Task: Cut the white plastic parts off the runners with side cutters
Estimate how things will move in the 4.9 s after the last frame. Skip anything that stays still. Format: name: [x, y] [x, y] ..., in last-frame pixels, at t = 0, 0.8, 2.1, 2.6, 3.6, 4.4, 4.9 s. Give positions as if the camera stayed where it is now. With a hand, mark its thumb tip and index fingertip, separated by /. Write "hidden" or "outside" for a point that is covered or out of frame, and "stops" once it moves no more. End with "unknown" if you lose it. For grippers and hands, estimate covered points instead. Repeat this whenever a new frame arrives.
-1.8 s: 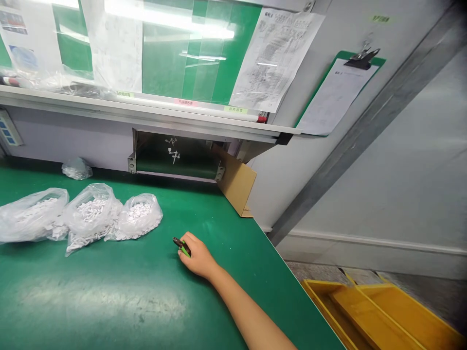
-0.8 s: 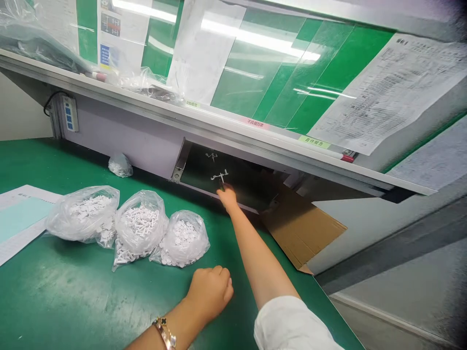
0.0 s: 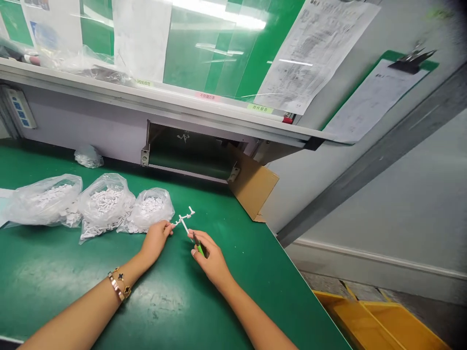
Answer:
green-handled side cutters: [199, 248] [192, 257] [194, 259] [194, 262] [201, 255] [216, 235] [218, 242]
white plastic runner: [182, 220] [192, 228] [195, 235] [195, 241] [196, 228] [200, 236] [191, 243]
small white plastic parts: hidden hidden hidden hidden [186, 253] [174, 236] hidden
left hand: [174, 224]/[173, 233] [176, 228]/[176, 244] [180, 232]/[177, 247] [181, 233]/[177, 248] [187, 240]/[184, 256] [175, 228]/[179, 229] [181, 228]/[177, 241]
right hand: [195, 250]/[188, 238] [188, 261]/[193, 258] [193, 258]/[195, 257] [195, 260]/[196, 260] [192, 251]/[189, 254] [208, 231]/[204, 230] [215, 232]/[205, 235]

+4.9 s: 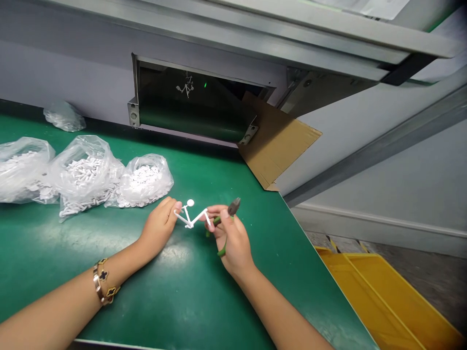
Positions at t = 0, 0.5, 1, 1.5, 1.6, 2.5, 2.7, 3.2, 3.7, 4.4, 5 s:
green-handled side cutters: [226, 220] [199, 237] [199, 236] [196, 232] [200, 231] [235, 213] [233, 216] [220, 223] [213, 225] [198, 234] [200, 233]
white plastic runner: [192, 221] [188, 236] [186, 242] [180, 227] [186, 226] [211, 224] [209, 205] [208, 216] [190, 196] [196, 200] [198, 207]
left hand: [179, 203]/[175, 218] [180, 206]/[181, 224] [183, 210]/[182, 227] [183, 209]/[181, 224] [182, 207]/[180, 224] [176, 209]/[181, 211] [190, 224]/[192, 231] [206, 234]/[202, 232] [181, 204]/[180, 217] [184, 208]/[183, 222] [187, 213]/[185, 227]
right hand: [223, 208]/[210, 211] [195, 238]/[198, 236] [197, 237]/[199, 236] [197, 237]/[198, 237] [199, 234]/[200, 234] [217, 209]/[216, 213] [220, 206]/[220, 206] [205, 215]/[211, 223] [198, 225]/[203, 227] [194, 238]/[199, 234] [203, 236]/[201, 234]

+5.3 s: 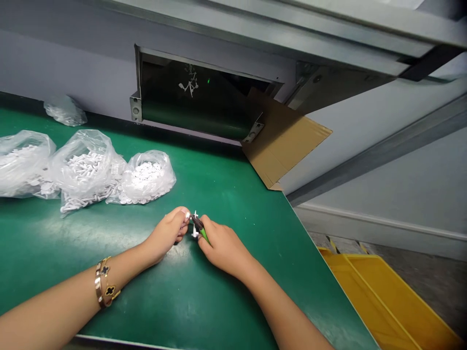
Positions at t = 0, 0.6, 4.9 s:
white plastic runner: [196, 227] [191, 216] hidden
small white plastic parts: [187, 216] [136, 170] hidden
left hand: [187, 212]/[184, 222] [152, 168]/[142, 178] [190, 277]/[208, 263]

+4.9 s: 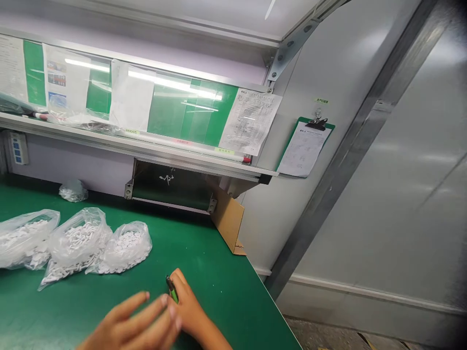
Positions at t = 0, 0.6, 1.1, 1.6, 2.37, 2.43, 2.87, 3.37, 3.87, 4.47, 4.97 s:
green-handled side cutters: [172, 291] [181, 280] [171, 290] [169, 288] [167, 287] stops
left hand: [151, 337]/[167, 318] [161, 270]/[166, 276] [171, 292]/[173, 299] [172, 292]/[172, 297] [160, 280]/[169, 289] stops
right hand: [169, 297]/[169, 292] [176, 290]/[175, 279] [168, 299]/[165, 290] [165, 299]/[160, 272] [182, 275]/[180, 264] [183, 276]/[181, 265] [184, 275]/[182, 279] [183, 275]/[174, 287] [184, 283]/[178, 303] [187, 289]/[174, 279] [189, 290]/[185, 297]

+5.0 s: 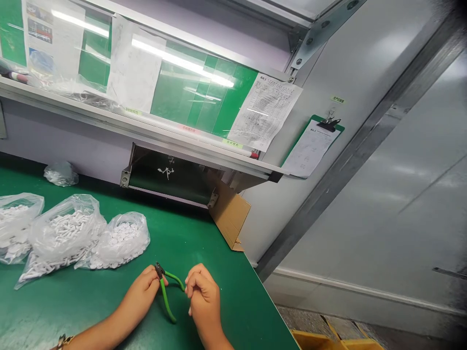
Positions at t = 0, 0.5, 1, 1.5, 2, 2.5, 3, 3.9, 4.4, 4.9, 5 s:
green-handled side cutters: [165, 284] [166, 286] [185, 272] [185, 272] [183, 273] [189, 241] [184, 253] [174, 282] [170, 289] [169, 298] [170, 299]
white plastic runner: [166, 171] [166, 171] [166, 171] [166, 171] [166, 171] [166, 171] [160, 173] [156, 249] [162, 251] [169, 253] [169, 254]
left hand: [159, 277]/[167, 287] [161, 282]/[168, 289] [152, 287]/[165, 290] [156, 281]/[167, 279] [152, 284]/[155, 297] [155, 283]/[144, 295] [151, 275]/[153, 283] [150, 255]/[146, 262] unknown
right hand: [192, 290]/[187, 298] [172, 307]/[163, 267] [181, 286]/[176, 264] [180, 287]/[175, 265] [180, 288]/[175, 266] [183, 243]/[181, 239] [160, 182]/[164, 179] [169, 288]/[160, 273] [169, 296]/[170, 290] [165, 304]/[169, 297] [166, 303]/[169, 297]

